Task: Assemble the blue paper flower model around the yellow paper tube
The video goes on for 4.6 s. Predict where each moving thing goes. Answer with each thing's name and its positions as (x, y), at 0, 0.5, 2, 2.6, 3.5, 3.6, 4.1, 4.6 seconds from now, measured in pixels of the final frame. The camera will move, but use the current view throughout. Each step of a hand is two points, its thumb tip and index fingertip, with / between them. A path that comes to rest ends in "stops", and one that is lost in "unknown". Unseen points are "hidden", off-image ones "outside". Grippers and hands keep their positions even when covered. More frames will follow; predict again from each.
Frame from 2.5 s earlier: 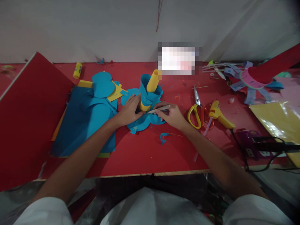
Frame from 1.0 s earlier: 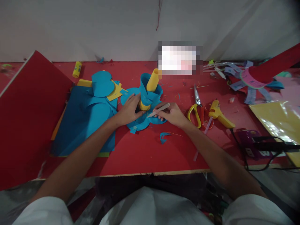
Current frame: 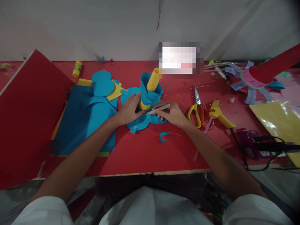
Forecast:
blue paper flower model with yellow tube: (146, 102) (146, 102) (146, 101) (146, 102) (146, 102) (146, 101) (146, 97) (150, 97)
silver marker pen: (159, 109) (158, 110) (160, 108) (161, 108) (162, 106) (169, 102) (163, 106) (166, 101)
left hand: (145, 111)/(147, 97) (145, 111)/(146, 96) (145, 111)/(147, 97) (145, 111)/(147, 97) (145, 111)/(147, 97) (145, 109)/(147, 95) (147, 104)/(140, 95) (145, 105)/(146, 104)
right hand: (154, 110)/(153, 111) (154, 110)/(153, 111) (154, 109)/(156, 110) (155, 109)/(157, 111) (157, 105)/(157, 107) (162, 101)/(159, 102) (155, 109)/(154, 103) (157, 105)/(156, 98)

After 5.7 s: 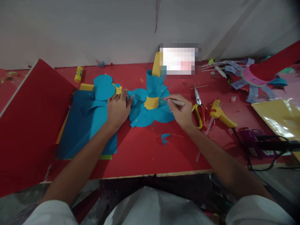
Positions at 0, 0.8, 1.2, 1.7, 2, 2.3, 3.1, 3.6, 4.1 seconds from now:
silver marker pen: (174, 101) (164, 108) (168, 106) (166, 109) (166, 108) (167, 106) (169, 107) (165, 108) (168, 106)
left hand: (132, 98)/(129, 91) (143, 117)/(149, 116) stops
right hand: (169, 100)/(165, 100) (160, 109)/(161, 110) (165, 108)/(165, 108) (162, 111)/(163, 112) (162, 109)/(163, 110) (162, 106)/(163, 108) (164, 108)/(167, 109) (160, 109)/(162, 111) (164, 105)/(165, 107)

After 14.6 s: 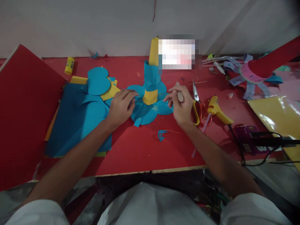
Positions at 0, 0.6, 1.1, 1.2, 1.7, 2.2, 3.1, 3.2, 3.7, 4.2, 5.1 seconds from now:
silver marker pen: (180, 95) (169, 98) (166, 97) (168, 96) (175, 102) (173, 101) (169, 97) (168, 98) (173, 97) (168, 102) (165, 102)
left hand: (134, 100)/(139, 97) (138, 106)/(144, 104) (139, 109)/(148, 108) (139, 109)/(148, 108) (144, 116)/(149, 112) (149, 116)/(150, 112) (148, 120)/(150, 118) (149, 119)/(150, 118) (152, 123)/(153, 118) (151, 122)/(152, 116) (150, 120)/(153, 116)
right hand: (174, 90)/(169, 93) (162, 98)/(159, 98) (158, 100)/(157, 96) (162, 96)/(159, 94) (169, 98)/(164, 104) (170, 95)/(165, 100) (163, 95)/(161, 95) (161, 96)/(158, 96) (171, 94)/(164, 99) (159, 101)/(158, 103) (157, 103)/(159, 104)

